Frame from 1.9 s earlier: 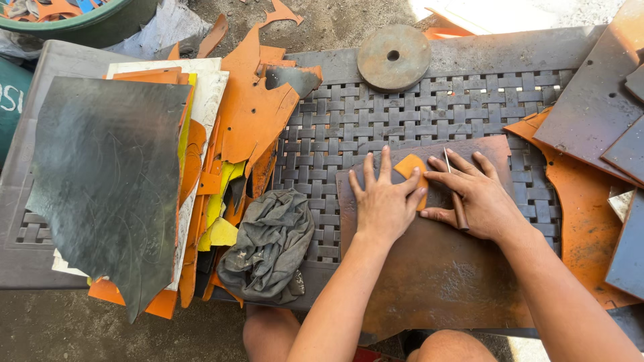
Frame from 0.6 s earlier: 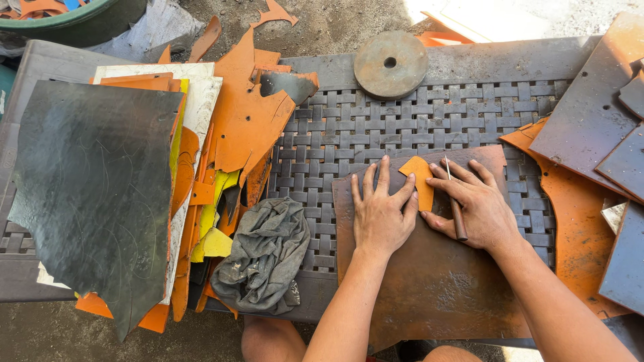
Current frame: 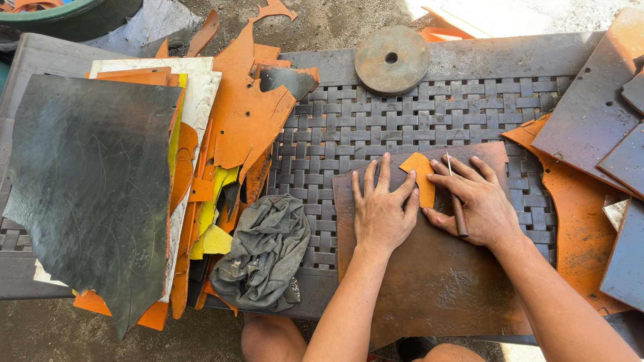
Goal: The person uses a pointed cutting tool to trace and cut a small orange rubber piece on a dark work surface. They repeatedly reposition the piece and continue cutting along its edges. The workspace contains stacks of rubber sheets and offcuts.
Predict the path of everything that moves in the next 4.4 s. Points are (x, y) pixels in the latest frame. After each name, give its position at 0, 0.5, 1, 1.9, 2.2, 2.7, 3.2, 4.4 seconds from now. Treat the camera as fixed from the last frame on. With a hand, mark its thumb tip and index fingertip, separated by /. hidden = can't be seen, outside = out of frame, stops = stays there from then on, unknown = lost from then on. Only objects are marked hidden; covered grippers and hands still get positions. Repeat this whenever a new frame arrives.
small curved orange rubber piece: (422, 175) (423, 175) (422, 176) (421, 176) (422, 175) (423, 167) (422, 167) (419, 161)
pointed tool with brown handle: (457, 204) (457, 205) (459, 207) (458, 207) (458, 206) (463, 190) (465, 116) (480, 258)
left hand: (415, 192)/(415, 174) (404, 196)/(414, 175) (397, 197)/(413, 173) (397, 196)/(414, 174) (399, 191)/(415, 170) (421, 199)/(415, 172) (415, 203)/(413, 200) (421, 189)/(422, 191)
right hand: (426, 212)/(432, 176) (426, 213)/(432, 176) (426, 213)/(430, 180) (424, 213)/(429, 179) (424, 213)/(430, 179) (435, 207)/(439, 176) (434, 115)/(429, 138) (453, 232)/(447, 222)

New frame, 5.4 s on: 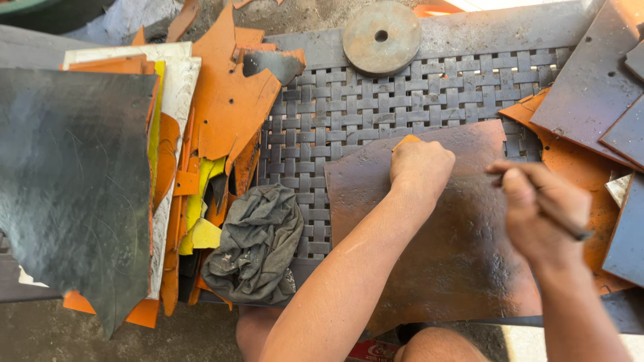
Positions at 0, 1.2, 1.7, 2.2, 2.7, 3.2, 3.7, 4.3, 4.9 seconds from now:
small curved orange rubber piece: (409, 142) (415, 182) (412, 163) (413, 161) (398, 203) (405, 218) (447, 168) (447, 156) (445, 156)
pointed tool with brown handle: (548, 208) (399, 134) (399, 96) (401, 90) (494, 185) (502, 188) (481, 195) (474, 190) (476, 191)
left hand: (422, 178)/(428, 173) (455, 195)/(445, 189) (442, 185)/(432, 187) (442, 187)/(434, 177) (400, 233)/(391, 210) (373, 214)/(378, 189) (431, 185)/(440, 157) (435, 170)/(437, 147) (434, 170)/(437, 148)
right hand: (504, 167)/(492, 161) (382, 156)/(405, 160) (370, 112)/(381, 130) (390, 108)/(414, 115) (468, 168)/(472, 159) (484, 162)/(484, 155) (445, 197)/(454, 157) (446, 186)/(451, 155) (447, 185)/(451, 156)

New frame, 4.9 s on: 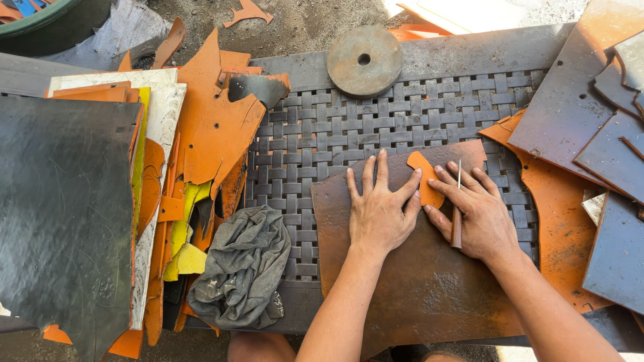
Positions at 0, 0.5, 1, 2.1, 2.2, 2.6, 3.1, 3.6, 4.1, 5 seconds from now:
small curved orange rubber piece: (428, 180) (427, 179) (427, 178) (427, 178) (429, 179) (427, 166) (434, 176) (435, 178) (433, 176) (444, 198)
pointed tool with brown handle: (457, 215) (456, 215) (457, 214) (456, 215) (458, 216) (470, 199) (483, 132) (479, 138) (479, 211) (474, 237)
left hand: (417, 194)/(420, 173) (417, 195)/(420, 172) (416, 193)/(419, 170) (418, 197)/(418, 169) (425, 199)/(422, 172) (420, 188)/(421, 180) (422, 187)/(420, 170) (419, 192)/(421, 174) (423, 183)/(417, 180) (428, 181)/(429, 181)
right hand: (430, 209)/(433, 181) (429, 209)/(432, 181) (429, 209)/(432, 180) (430, 209)/(433, 181) (430, 210)/(435, 183) (445, 199)/(444, 181) (449, 122)/(437, 143) (445, 129)/(434, 146) (452, 186)/(454, 196) (445, 215)/(434, 213)

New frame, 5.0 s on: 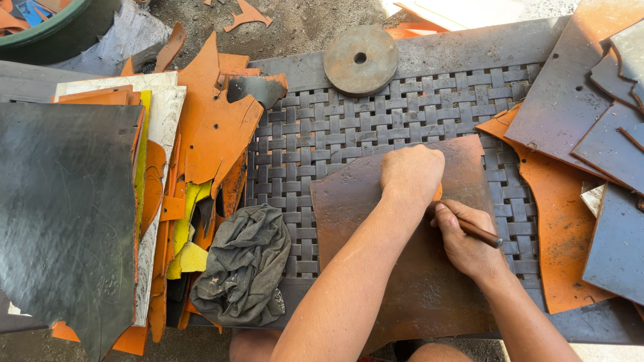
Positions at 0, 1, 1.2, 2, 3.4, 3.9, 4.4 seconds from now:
small curved orange rubber piece: (439, 191) (419, 190) (418, 187) (419, 192) (420, 175) (384, 226) (364, 263)
pointed tool with brown handle: (469, 228) (422, 143) (419, 145) (405, 146) (435, 91) (481, 234) (463, 244)
left hand: (422, 174)/(423, 175) (436, 199)/(440, 185) (440, 198)/(444, 187) (459, 198)/(448, 188) (457, 193)/(442, 183) (394, 271)/(387, 268) (369, 290)/(351, 268)
right hand: (439, 208)/(430, 206) (394, 160)/(407, 179) (392, 163)/(406, 179) (387, 164)/(417, 171) (405, 104)/(418, 127) (460, 215)/(468, 207) (445, 226)/(456, 217)

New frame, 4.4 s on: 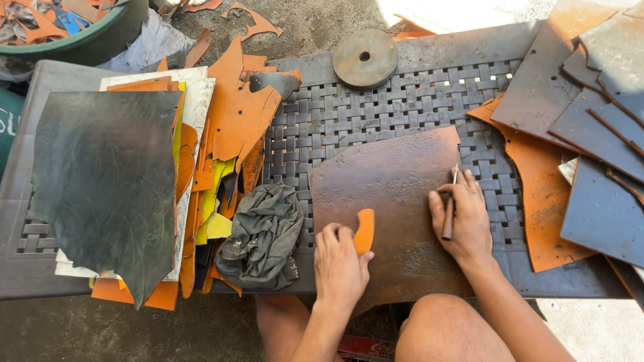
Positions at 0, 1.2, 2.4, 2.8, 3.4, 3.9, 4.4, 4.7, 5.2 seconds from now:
small curved orange rubber piece: (364, 229) (424, 153) (424, 153) (424, 153) (424, 153) (424, 152) (424, 152) (424, 152) (425, 145)
pointed tool with brown handle: (450, 209) (453, 185) (455, 184) (455, 183) (455, 183) (454, 182) (454, 183) (454, 183) (459, 165)
left hand: (369, 253)/(352, 234) (421, 174)/(412, 150) (415, 169)/(414, 151) (406, 173)/(414, 149) (406, 173)/(414, 150) (405, 173)/(413, 149) (406, 173)/(414, 149) (412, 169)/(414, 149) (420, 168)/(424, 157)
right hand: (434, 194)/(444, 187) (428, 184)/(432, 156) (428, 184)/(431, 156) (429, 183)/(431, 155) (430, 183)/(432, 155) (430, 182)/(431, 154) (429, 183)/(432, 155) (430, 183)/(432, 156) (438, 173)/(438, 152)

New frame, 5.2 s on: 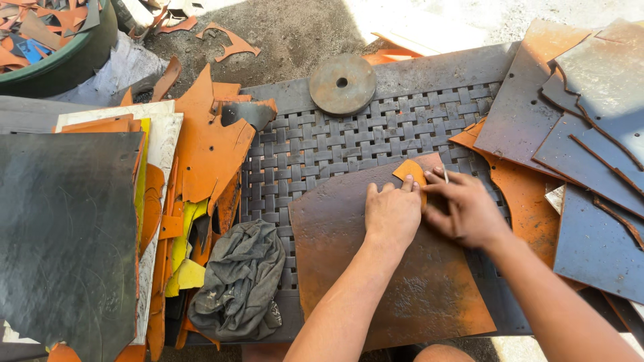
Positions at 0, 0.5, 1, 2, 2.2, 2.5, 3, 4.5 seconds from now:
small curved orange rubber piece: (414, 175) (417, 177) (416, 178) (408, 167) (406, 166) (404, 166) (400, 165) (411, 200)
pointed tool with brown handle: (450, 199) (451, 121) (448, 126) (473, 250) (439, 267) (434, 263) (550, 214) (392, 158)
left hand: (408, 200)/(412, 187) (405, 203)/(410, 184) (405, 202)/(410, 184) (414, 194)/(413, 196) (427, 179)/(428, 175) (429, 186)/(433, 182) (433, 189)/(438, 187) (440, 214)/(435, 214)
right hand: (428, 207)/(427, 184) (429, 113)/(423, 141) (426, 118)/(422, 144) (449, 225)/(440, 223) (421, 243)/(421, 227) (412, 242)/(417, 227) (509, 175)/(490, 179) (361, 167)/(387, 167)

